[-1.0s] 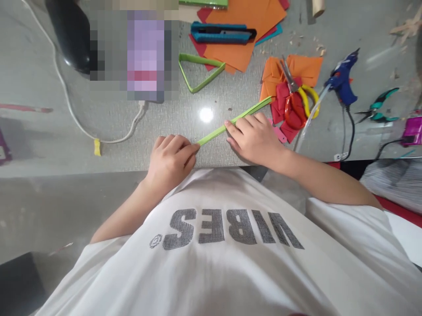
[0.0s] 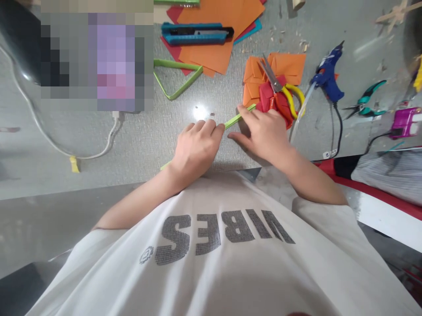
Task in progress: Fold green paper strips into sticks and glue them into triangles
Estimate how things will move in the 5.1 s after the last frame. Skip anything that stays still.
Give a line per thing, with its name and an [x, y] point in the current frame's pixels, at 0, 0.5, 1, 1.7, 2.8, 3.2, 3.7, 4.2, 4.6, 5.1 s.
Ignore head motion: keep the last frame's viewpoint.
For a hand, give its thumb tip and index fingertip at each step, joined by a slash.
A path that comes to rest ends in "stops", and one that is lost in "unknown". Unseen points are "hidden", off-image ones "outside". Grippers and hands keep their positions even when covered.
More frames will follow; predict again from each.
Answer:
long folded green paper strip: [211, 134] [197, 140] [196, 139] [197, 139] [199, 139] [200, 140] [200, 138] [214, 100] [213, 108] [219, 115]
left hand: [213, 134]/[218, 136] [194, 142]/[213, 137] [208, 139]/[216, 139] [204, 139]/[216, 140] [201, 138]/[212, 139] [177, 153]/[174, 145] [182, 153]/[187, 154] [198, 144]/[200, 124] [204, 146]/[199, 131] [207, 144]/[205, 131]
right hand: [227, 132]/[234, 107] [234, 134]/[224, 127] [241, 139]/[232, 127] [235, 143]/[225, 132] [238, 140]/[228, 131] [226, 147]/[218, 140] [200, 152]/[198, 151] [200, 137]/[203, 151] [234, 120]/[221, 133] [199, 129]/[207, 141]

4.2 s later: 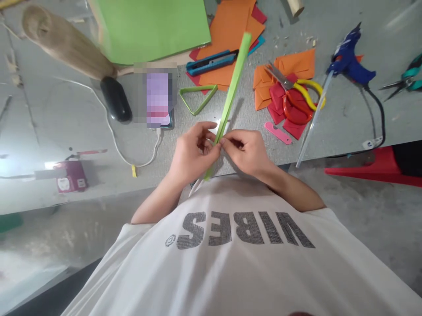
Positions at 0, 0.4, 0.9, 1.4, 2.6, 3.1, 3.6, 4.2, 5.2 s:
long folded green paper strip: [228, 107] [228, 114] [233, 119] [228, 122] [212, 127] [213, 122] [209, 128] stops
blue hot glue gun: [348, 58] [348, 58] [348, 58] [348, 58] [348, 58] [311, 69] [259, 84] [241, 100] [243, 111]
left hand: [218, 146]/[218, 130] [222, 147]/[217, 136] [225, 145]/[223, 135] [219, 146]/[219, 131] [201, 81]/[192, 100] [196, 95]/[192, 95] [196, 86]/[190, 94] [199, 85]/[192, 99] [199, 86]/[193, 99]
right hand: [218, 140]/[223, 151] [245, 119]/[237, 134] [217, 133]/[225, 143] [230, 124]/[235, 141] [286, 82]/[279, 82] unknown

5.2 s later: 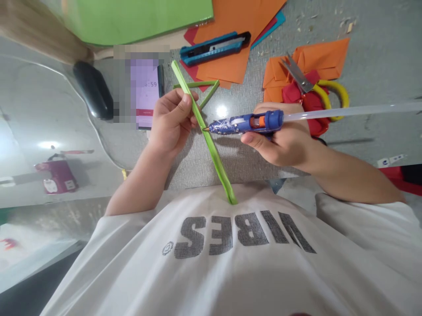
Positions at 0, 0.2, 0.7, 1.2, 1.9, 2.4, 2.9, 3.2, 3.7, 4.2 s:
long folded green paper strip: [206, 134] [205, 133] [202, 130] [201, 128] [196, 122] [193, 120] [183, 111] stops
blue hot glue gun: [249, 124] [248, 127] [248, 137] [243, 149] [246, 149] [246, 157] [243, 164] [244, 164] [249, 168] [250, 169]
left hand: [195, 82]/[189, 98] [195, 86]/[189, 98] [191, 87]/[185, 98] [181, 89]/[180, 97] [178, 87]/[179, 95] [171, 80]/[174, 89] [157, 71]/[162, 85] [148, 67]/[156, 80] [144, 64]/[153, 78] [133, 59]/[144, 74]
right hand: [230, 142]/[254, 140] [232, 144]/[262, 141] [235, 152]/[263, 148] [234, 170]/[242, 155] [235, 164]/[259, 154] [235, 175]/[263, 160] [238, 179]/[245, 163] [239, 184]/[244, 161] [242, 187]/[256, 165] [242, 188]/[261, 165]

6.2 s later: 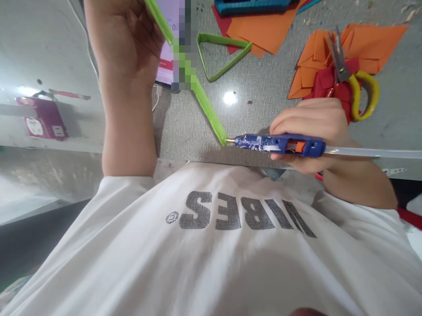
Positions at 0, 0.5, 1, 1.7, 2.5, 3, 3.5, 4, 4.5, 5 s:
long folded green paper strip: hidden [187, 59] [226, 117] [228, 110] [230, 122] [230, 120] [230, 121] [224, 123] stops
blue hot glue gun: [278, 145] outside outside outside stops
right hand: [264, 165]/[273, 146] [369, 84]/[392, 50] [420, 79]/outside [240, 107]/[234, 105] [247, 119]/[241, 125] [245, 121]/[237, 123] [231, 128]/[221, 121] [234, 127]/[224, 125] [233, 130]/[223, 129] [200, 127]/[196, 134]

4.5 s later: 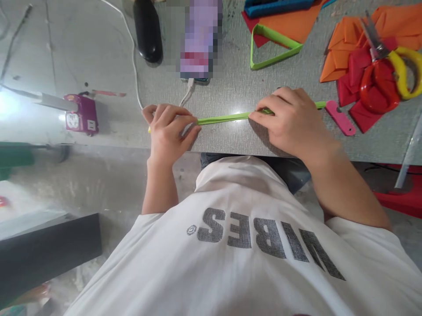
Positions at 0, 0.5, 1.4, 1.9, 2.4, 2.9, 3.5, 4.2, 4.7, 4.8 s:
long folded green paper strip: [249, 116] [249, 116] [251, 114] [252, 114] [256, 115] [260, 116] [260, 121] [256, 122] stops
left hand: [197, 124]/[196, 125] [199, 122]/[198, 123] [200, 127]/[204, 130] [207, 131]/[210, 126] [221, 138]/[217, 121] [232, 126]/[236, 123] [240, 121]/[238, 130] [254, 130]/[260, 125] [262, 142]/[257, 126] [257, 142]/[250, 127]
right hand: [260, 120]/[247, 122] [226, 116]/[218, 128] [221, 127]/[214, 130] [218, 125]/[213, 127] [227, 123]/[219, 128] [251, 122]/[240, 123] [274, 119]/[265, 127] [285, 130]/[274, 131] [284, 132]/[273, 126] [284, 132]/[274, 126]

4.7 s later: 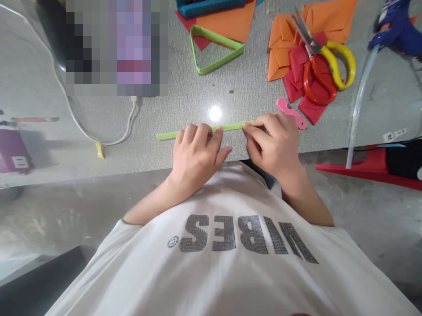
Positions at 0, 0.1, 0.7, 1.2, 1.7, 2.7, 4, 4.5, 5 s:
long folded green paper strip: [220, 129] [220, 128] [220, 128] [217, 128] [220, 126] [220, 126] [236, 75] [211, 73] [153, 39]
left hand: [228, 147]/[222, 130] [223, 147]/[215, 132] [237, 152]/[226, 128] [191, 151]/[172, 133] [236, 159]/[217, 118] [235, 159]/[223, 122] [226, 108]/[217, 102] [207, 96]/[197, 103] [157, 50]/[148, 59]
right hand: [247, 133]/[237, 127] [248, 133]/[238, 128] [246, 131]/[238, 130] [247, 130]/[240, 132] [245, 131]/[239, 129] [295, 149]/[285, 149] [206, 39]/[242, 98] [184, 48]/[222, 86] [235, 67]/[224, 76]

